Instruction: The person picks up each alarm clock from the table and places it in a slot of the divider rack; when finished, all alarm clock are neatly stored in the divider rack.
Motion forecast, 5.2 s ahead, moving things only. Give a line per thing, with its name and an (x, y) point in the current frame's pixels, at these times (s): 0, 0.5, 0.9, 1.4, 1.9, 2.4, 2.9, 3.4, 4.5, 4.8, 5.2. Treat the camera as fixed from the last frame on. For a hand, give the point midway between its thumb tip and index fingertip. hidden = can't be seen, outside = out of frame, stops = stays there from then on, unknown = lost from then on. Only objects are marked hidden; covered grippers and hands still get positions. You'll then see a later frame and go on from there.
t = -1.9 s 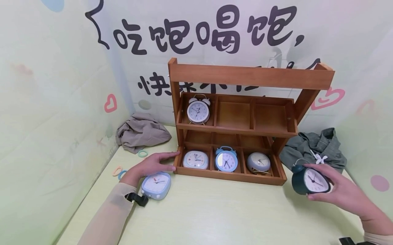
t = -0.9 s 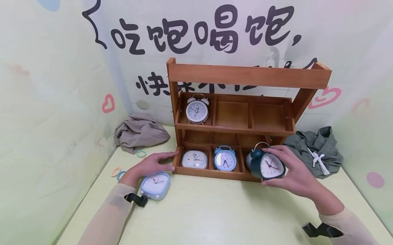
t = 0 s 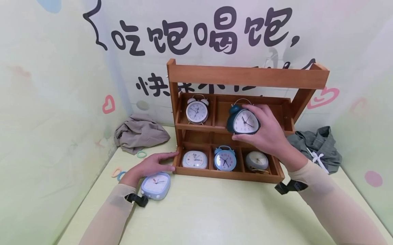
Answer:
dark green triangular alarm clock: (244, 120) (235, 110) (230, 109) (229, 109) (229, 110) (229, 110) stops
right hand: (239, 122) (231, 109) (225, 108) (224, 107) (224, 108) (224, 108) (227, 111) (226, 125) (189, 181) (175, 192) (162, 198)

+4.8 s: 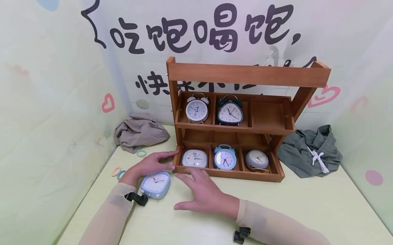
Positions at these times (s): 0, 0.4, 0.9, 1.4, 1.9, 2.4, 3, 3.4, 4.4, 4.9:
light blue square alarm clock: (156, 184) (156, 184) (158, 185) (166, 188) (169, 189) (168, 190) (191, 194) (216, 191) (276, 118) (273, 112)
right hand: (175, 191) (162, 197) (163, 199) (171, 203) (172, 197) (165, 192) (187, 196) (213, 195) (275, 122) (271, 115)

